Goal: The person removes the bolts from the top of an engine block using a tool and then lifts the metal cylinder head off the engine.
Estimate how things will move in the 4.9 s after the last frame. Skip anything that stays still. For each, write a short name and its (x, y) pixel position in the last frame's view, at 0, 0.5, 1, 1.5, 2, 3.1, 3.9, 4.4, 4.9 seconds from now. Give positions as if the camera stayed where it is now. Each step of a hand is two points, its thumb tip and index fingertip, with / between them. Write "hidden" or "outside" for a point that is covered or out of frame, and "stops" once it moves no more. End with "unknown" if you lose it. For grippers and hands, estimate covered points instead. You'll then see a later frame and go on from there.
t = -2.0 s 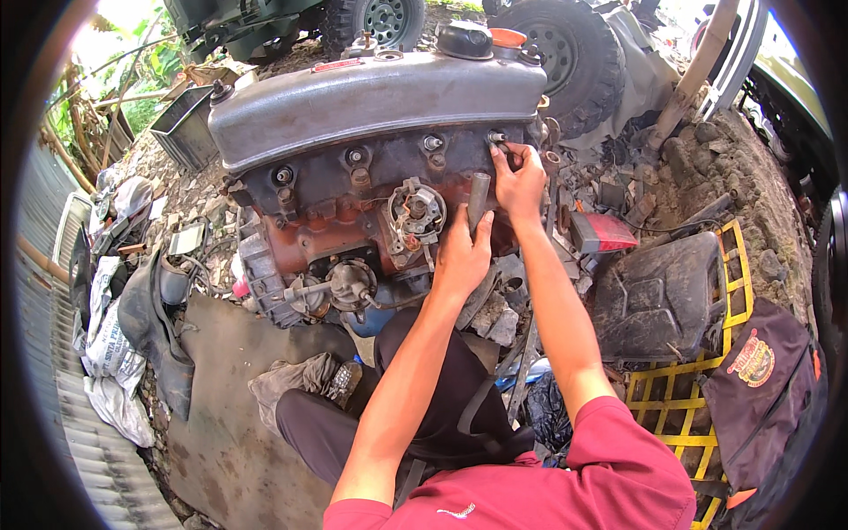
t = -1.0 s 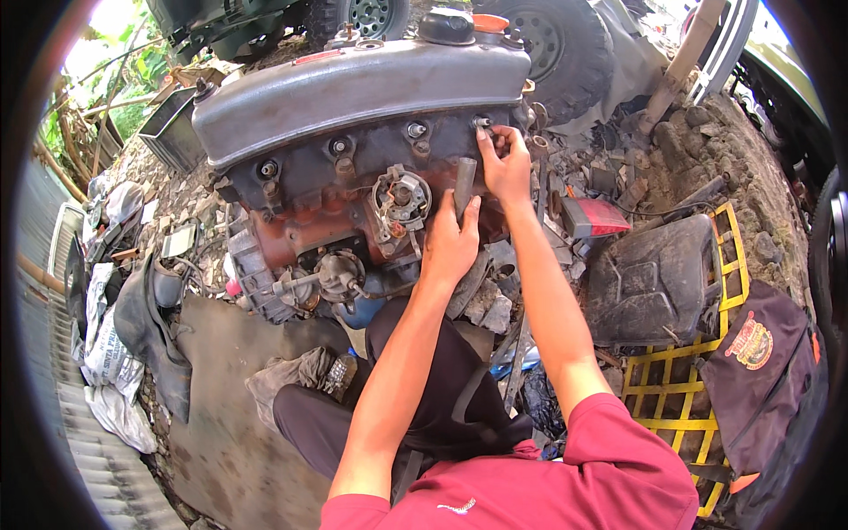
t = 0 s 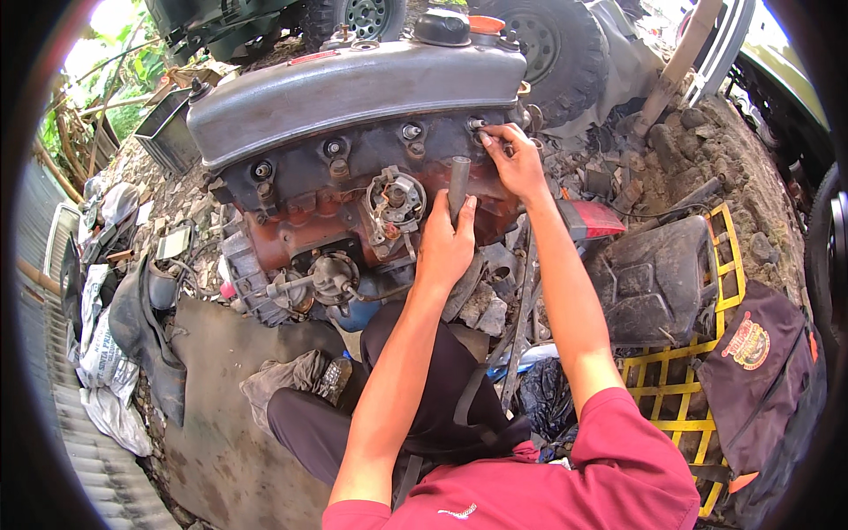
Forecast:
tubular metal spark plug socket: (458, 185) (473, 181) (465, 181) (472, 186) (513, 125) (499, 115) (495, 123) (500, 123) (501, 113)
left hand: (472, 200)/(464, 204) (485, 196)/(478, 199) (478, 194)/(471, 202) (479, 201)/(469, 195) (484, 210)/(454, 174) (484, 222)/(480, 200) (485, 223)/(480, 206) (485, 220)/(482, 205) (493, 227)/(488, 210)
right hand: (484, 140)/(486, 132) (483, 139)/(488, 133) (479, 139)/(492, 132) (493, 162)/(497, 158) (527, 131)/(535, 118) (499, 118)/(526, 111) (493, 122)/(518, 113) (504, 132)/(515, 115) (488, 119)/(518, 110)

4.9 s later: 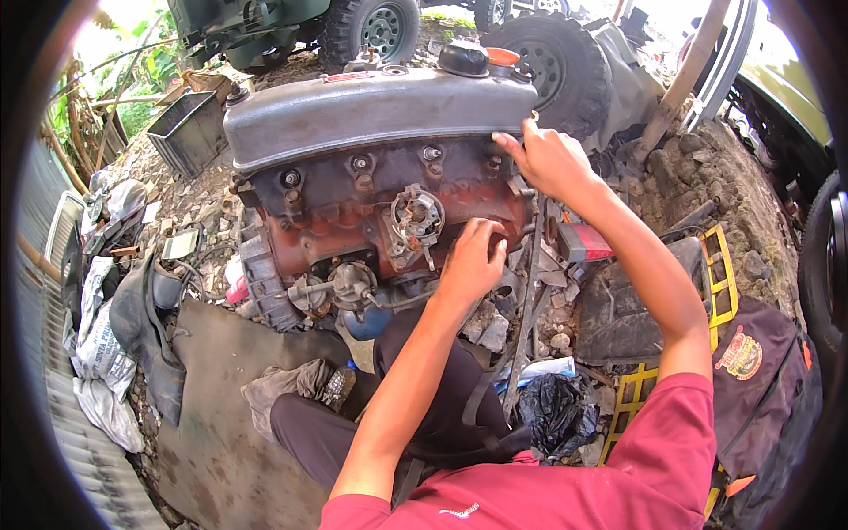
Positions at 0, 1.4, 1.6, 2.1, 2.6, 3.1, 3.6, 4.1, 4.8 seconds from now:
right hand: (503, 145)/(529, 138) (502, 124)/(538, 141) (500, 146)/(524, 147) (501, 153)/(526, 156) (505, 158)/(514, 142) (501, 155)/(525, 143) (506, 157)/(528, 143) (503, 153)/(523, 140) (517, 155)/(527, 128)

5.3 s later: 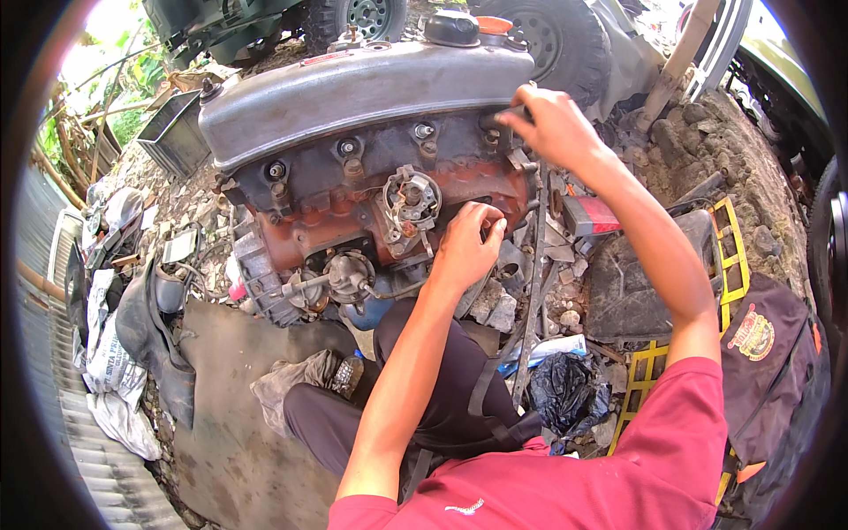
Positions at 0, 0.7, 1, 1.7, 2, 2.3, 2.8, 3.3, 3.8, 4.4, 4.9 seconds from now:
tubular metal spark plug socket: (507, 118) (538, 246) (486, 282) (371, 401) (371, 401) (371, 401) hidden hidden hidden hidden hidden
small metal wrench: hidden hidden hidden hidden hidden (294, 391) (259, 342) (536, 88) (521, 86) (519, 83) (514, 71)
dirty grey rag: (292, 380) (292, 380) (292, 380) (282, 395) (278, 396) (286, 395) (286, 395) hidden hidden hidden hidden
left hand: (502, 223)/(499, 216) (502, 216)/(495, 202) (463, 326)/(456, 280) (302, 387)/(295, 388) (301, 390)/(270, 377) (286, 390)/(258, 380) (254, 333)/(242, 313) (382, 69)/(373, 66) (367, 95)/(367, 96) (361, 98)/(363, 100) (361, 92)/(362, 97)
right hand: (501, 120)/(521, 104) (546, 212)/(530, 220) (475, 294)/(453, 300) (332, 390)/(327, 381) (320, 387)/(305, 364) (304, 380)/(304, 375) (285, 329)/(287, 330) (523, 83)/(534, 86) (512, 86)/(522, 86) (510, 86)/(522, 82) (515, 79)/(516, 66)

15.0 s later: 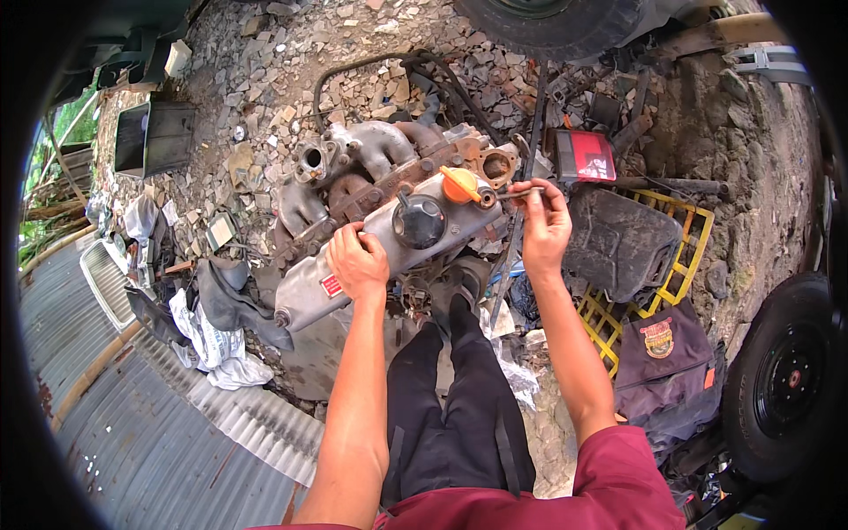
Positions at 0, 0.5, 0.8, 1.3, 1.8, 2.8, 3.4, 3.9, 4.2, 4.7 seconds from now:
small metal wrench: (535, 193) (529, 189) (541, 199) (492, 282) (468, 334) (443, 347) (463, 299) (480, 323) (497, 319) (445, 347)
long valve cover bolt: (515, 193) (518, 193) (531, 221) (496, 259) (466, 331) (441, 355) (463, 299) (446, 296) stops
right hand: (518, 200)/(529, 183) (525, 192)/(523, 180) (544, 196)/(532, 214) (511, 236)/(489, 237) (478, 306)/(467, 307) (443, 343)/(443, 336) (456, 301)/(460, 293) (473, 324)/(475, 316) (492, 321)/(497, 314) (447, 352)/(451, 348)

